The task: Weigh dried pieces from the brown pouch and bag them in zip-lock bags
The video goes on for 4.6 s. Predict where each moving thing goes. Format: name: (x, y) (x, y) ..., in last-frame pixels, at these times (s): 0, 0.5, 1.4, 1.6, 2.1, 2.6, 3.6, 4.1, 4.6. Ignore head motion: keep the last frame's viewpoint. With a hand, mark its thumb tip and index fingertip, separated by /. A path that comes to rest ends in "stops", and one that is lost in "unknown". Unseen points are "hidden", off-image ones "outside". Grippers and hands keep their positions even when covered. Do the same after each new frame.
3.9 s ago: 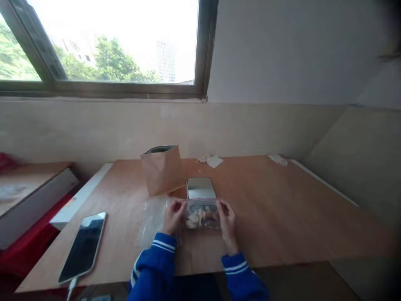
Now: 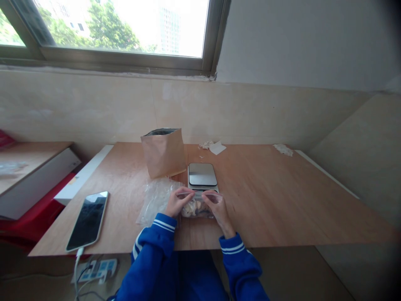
zip-lock bag of pale dried slices: (199, 205) (198, 206) (201, 207) (203, 204) (209, 204) (218, 194) (237, 174) stops
brown paper pouch with red label: (164, 153) (164, 153) (164, 153) (164, 153) (164, 153) (164, 153) (175, 173) stops
left hand: (194, 194)/(194, 194) (197, 196)/(196, 196) (198, 195)/(198, 196) (196, 188)/(198, 192) (197, 183)/(201, 194) (163, 151)/(164, 145) (163, 176)/(162, 171) (171, 187)/(171, 185) (172, 185)/(172, 185)
right hand: (202, 195)/(202, 195) (200, 196)/(200, 197) (210, 193)/(206, 198) (212, 190)/(208, 194) (217, 190)/(212, 193) unknown

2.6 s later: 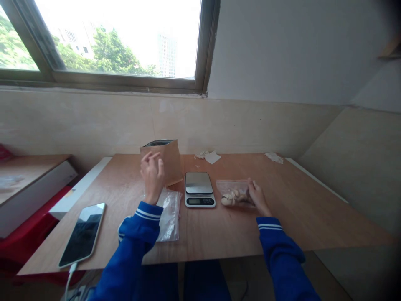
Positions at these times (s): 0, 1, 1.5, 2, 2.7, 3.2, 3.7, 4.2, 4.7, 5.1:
zip-lock bag of pale dried slices: (212, 200) (229, 180) stops
brown paper pouch with red label: (164, 163) (172, 182) (170, 183) (170, 184) (170, 183) stops
handful of dark dried peel pieces: hidden hidden hidden hidden hidden hidden (183, 195) (197, 190) (201, 179) (201, 182)
left hand: (161, 161)/(161, 155) (161, 184)/(160, 180) (168, 194)/(167, 193) (169, 193)/(169, 193) (170, 193)/(169, 192) (170, 193)/(169, 193) (170, 190)/(169, 189) (172, 186)/(171, 186) (161, 185)/(160, 185) (160, 185)/(159, 185)

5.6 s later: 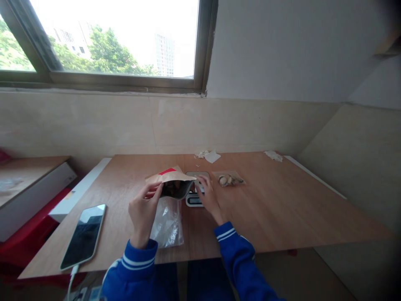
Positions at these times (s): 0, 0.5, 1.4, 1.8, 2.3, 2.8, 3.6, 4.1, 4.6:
left hand: (162, 186)/(160, 185) (160, 186)/(158, 186) (160, 195)/(157, 194) (159, 190)/(156, 189) (155, 187)/(152, 185) (155, 187)/(152, 186) stops
right hand: (199, 185)/(196, 178) (196, 182)/(191, 180) (166, 189)/(158, 186) (175, 199)/(168, 198) (205, 178)/(206, 177) (198, 174)/(198, 174) (206, 171)/(207, 172) (211, 175)/(210, 177) (209, 181)/(210, 183)

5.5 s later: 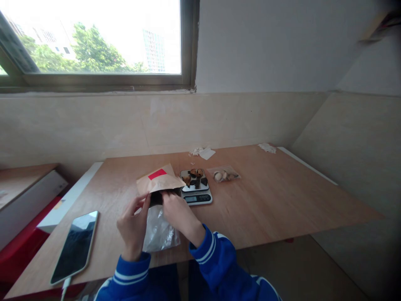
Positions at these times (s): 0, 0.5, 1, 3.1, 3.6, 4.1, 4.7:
left hand: (149, 197)/(146, 195) (150, 201)/(147, 199) (147, 198)/(143, 197) (153, 197)/(150, 194) (161, 199)/(158, 197) (158, 196)/(155, 194) (153, 187)/(149, 186)

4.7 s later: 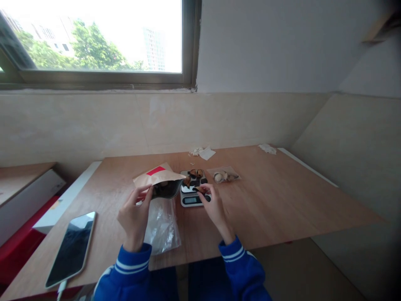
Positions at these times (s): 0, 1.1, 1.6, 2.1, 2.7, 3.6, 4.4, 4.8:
brown paper pouch with red label: (159, 179) (151, 167) (145, 161) stops
clear zip-lock bag: (161, 226) (161, 226) (161, 226) (161, 226) (161, 218) (165, 197) (168, 194) (168, 196)
orange-brown dried peel pieces: (200, 190) (196, 184) (196, 184) (196, 184) (196, 184) (197, 184) (203, 180) (178, 182)
left hand: (152, 188)/(148, 187) (129, 156)/(131, 157) unknown
right hand: (200, 192)/(201, 187) (211, 184)/(206, 178) (208, 184)/(206, 177) (208, 184)/(207, 178) (211, 188)/(208, 188) (199, 183)/(201, 178) (203, 182)/(205, 178) (178, 185)/(178, 179)

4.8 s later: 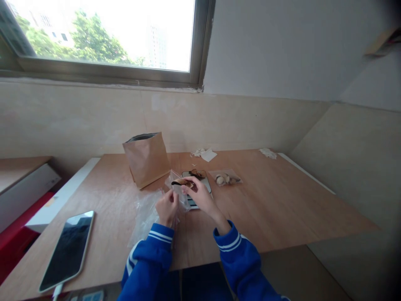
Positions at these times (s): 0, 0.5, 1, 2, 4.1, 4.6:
handful of dark dried peel pieces: hidden hidden hidden (176, 177) (173, 190) (173, 191)
curled dried peel pieces: (196, 174) (196, 174) (196, 174) (196, 174) (175, 182) (174, 190)
orange-brown dried peel pieces: (182, 183) (178, 187) (174, 190) (175, 191) stops
right hand: (183, 186)/(182, 180) (178, 188)/(172, 178) (185, 183)/(186, 179) (176, 175)/(176, 175) (173, 174)/(172, 180) (175, 172)/(174, 179)

